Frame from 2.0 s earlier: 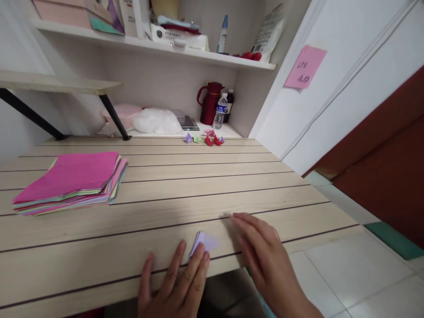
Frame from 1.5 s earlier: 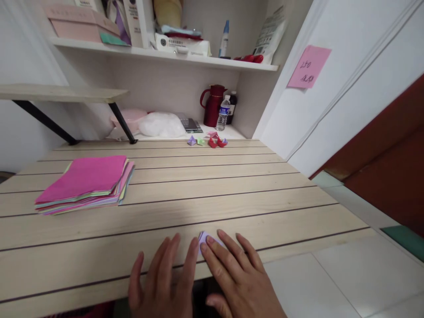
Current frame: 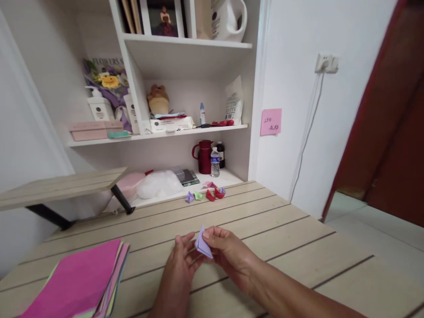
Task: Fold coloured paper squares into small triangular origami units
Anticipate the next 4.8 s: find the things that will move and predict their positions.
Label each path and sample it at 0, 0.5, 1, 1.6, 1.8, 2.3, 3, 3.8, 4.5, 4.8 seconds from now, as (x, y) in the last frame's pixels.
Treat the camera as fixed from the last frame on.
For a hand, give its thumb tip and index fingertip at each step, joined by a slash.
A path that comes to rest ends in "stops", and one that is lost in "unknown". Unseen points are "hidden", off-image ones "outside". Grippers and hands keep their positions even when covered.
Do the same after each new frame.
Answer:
lilac folded origami paper: (203, 244) (196, 243) (201, 246) (198, 247) (193, 246) (202, 253) (203, 256) (202, 256) (205, 254) (205, 259)
left hand: (180, 231)/(194, 233) (202, 249)/(202, 246) (195, 244)/(200, 247) (194, 246)/(195, 247) (193, 247)/(193, 246) (200, 248)/(203, 247) (200, 248)/(206, 249) (200, 249)/(205, 247) (197, 250)/(199, 252) (197, 250)/(201, 250)
right hand: (204, 235)/(207, 243) (198, 238)/(203, 246) (201, 234)/(206, 247) (200, 235)/(203, 248) (202, 238)/(197, 241) (202, 255)/(198, 243) (203, 252)/(197, 246) (205, 257)/(197, 247) (202, 253)/(207, 241) (207, 258)/(207, 261)

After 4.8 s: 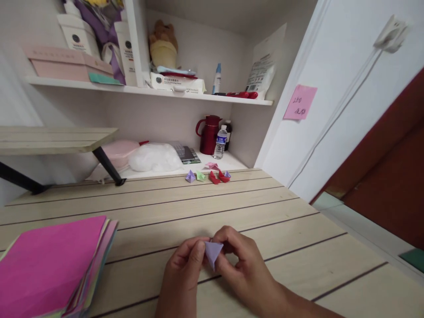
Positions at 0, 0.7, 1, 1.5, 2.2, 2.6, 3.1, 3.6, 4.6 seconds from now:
lilac folded origami paper: (213, 253) (213, 244) (208, 249) (203, 247) (204, 246) (201, 244) (206, 244) stops
left hand: (204, 242)/(207, 241) (216, 250)/(209, 227) (209, 244)/(202, 228) (207, 243)/(202, 234) (206, 246)/(197, 229) (200, 241)/(188, 226) (205, 244)/(194, 229) (197, 235)/(195, 229) (208, 240)/(208, 260)
right hand: (215, 252)/(216, 256) (222, 245)/(218, 251) (219, 245)/(205, 245) (207, 247)/(202, 245) (209, 246)/(204, 250) (210, 244)/(202, 228) (203, 260)/(209, 255) (202, 252)/(217, 256) (205, 257)/(206, 269)

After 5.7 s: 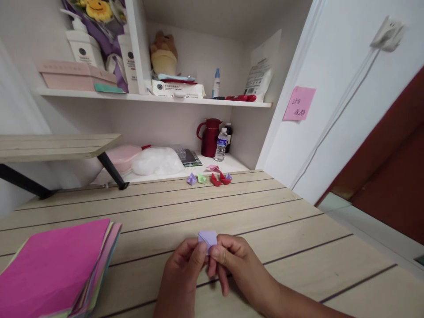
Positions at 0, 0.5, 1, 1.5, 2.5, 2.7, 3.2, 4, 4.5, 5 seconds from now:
lilac folded origami paper: (207, 240) (205, 241) (207, 245) (211, 249) (208, 240) (207, 241) (204, 245) (208, 250) (209, 249) (206, 247)
left hand: (208, 245)/(209, 252) (203, 246)/(203, 252) (203, 250)/(205, 245) (198, 253)/(196, 241) (197, 251)/(196, 246) (200, 252)/(201, 248) (203, 241)/(209, 245) stops
right hand: (209, 247)/(212, 270) (208, 250)/(210, 221) (211, 249)/(206, 237) (216, 257)/(208, 231) (212, 240)/(213, 244) (212, 241)/(212, 244) (214, 251)/(204, 241) (207, 263)/(202, 242) (207, 257)/(205, 242) (210, 262)/(208, 226)

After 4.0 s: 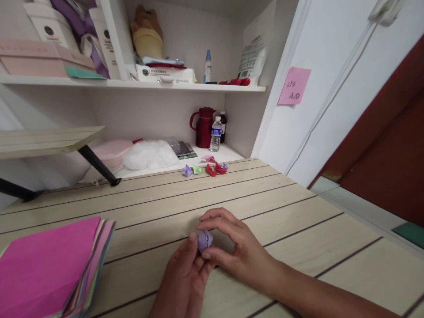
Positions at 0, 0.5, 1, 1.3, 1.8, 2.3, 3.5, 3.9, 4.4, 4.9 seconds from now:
lilac folded origami paper: (204, 240) (205, 240) (202, 237) (204, 238) (209, 237) (213, 240) (208, 236) (203, 234) (205, 237) (210, 237)
left hand: (199, 234)/(205, 235) (199, 233)/(204, 235) (198, 233)/(204, 235) (197, 235)/(203, 236) (197, 236)/(204, 237) (202, 234)/(209, 236) (206, 239)/(204, 234) (199, 237)/(197, 236) (202, 242)/(203, 243) (207, 243)/(209, 247)
right hand: (204, 253)/(198, 232) (204, 247)/(200, 232) (207, 252)/(203, 217) (203, 263)/(199, 216) (204, 251)/(199, 229) (205, 246)/(204, 244) (204, 249)/(210, 249) (208, 241)/(203, 219) (212, 241)/(203, 225) (217, 244)/(208, 231)

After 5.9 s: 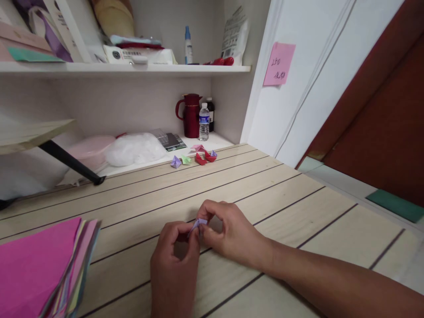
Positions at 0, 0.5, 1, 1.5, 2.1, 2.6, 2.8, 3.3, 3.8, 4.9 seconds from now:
lilac folded origami paper: (199, 223) (199, 226) (200, 229) (192, 235) (187, 241) (193, 208) (195, 207) (190, 214) (184, 229) (191, 226)
left hand: (199, 228)/(195, 232) (192, 229)/(194, 226) (193, 233)/(194, 233) (183, 227)/(182, 224) (165, 225)/(168, 218) (177, 221)/(181, 225) (190, 224)/(192, 228) (188, 224)/(190, 227) (180, 222)/(182, 240) (188, 223)/(197, 221)
right hand: (205, 231)/(203, 229) (203, 230)/(200, 230) (204, 235)/(201, 234) (199, 230)/(198, 232) (194, 239)/(190, 223) (197, 203)/(202, 210) (200, 203)/(203, 208) (195, 207)/(199, 212) (193, 226)/(195, 232) (195, 242)/(181, 215)

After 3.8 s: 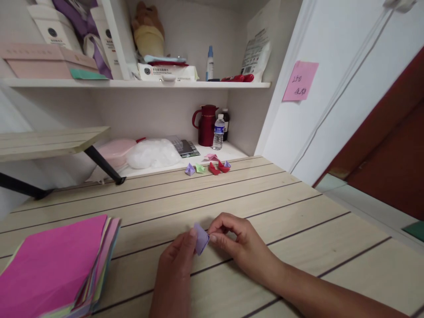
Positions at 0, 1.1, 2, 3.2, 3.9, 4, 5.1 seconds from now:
lilac folded origami paper: (201, 238) (209, 237) (216, 225) (205, 231) (204, 233) (205, 236) (206, 238)
left hand: (198, 231)/(199, 250) (207, 234)/(214, 233) (190, 229)/(199, 243) (214, 240)/(208, 239) (197, 235)/(191, 222) (201, 238)/(202, 230) (197, 243)/(203, 241)
right hand: (210, 237)/(211, 244) (211, 253)/(200, 225) (213, 226)/(216, 230) (206, 245)/(202, 219) (213, 230)/(211, 235) (214, 233)/(210, 238) (214, 241)/(205, 232)

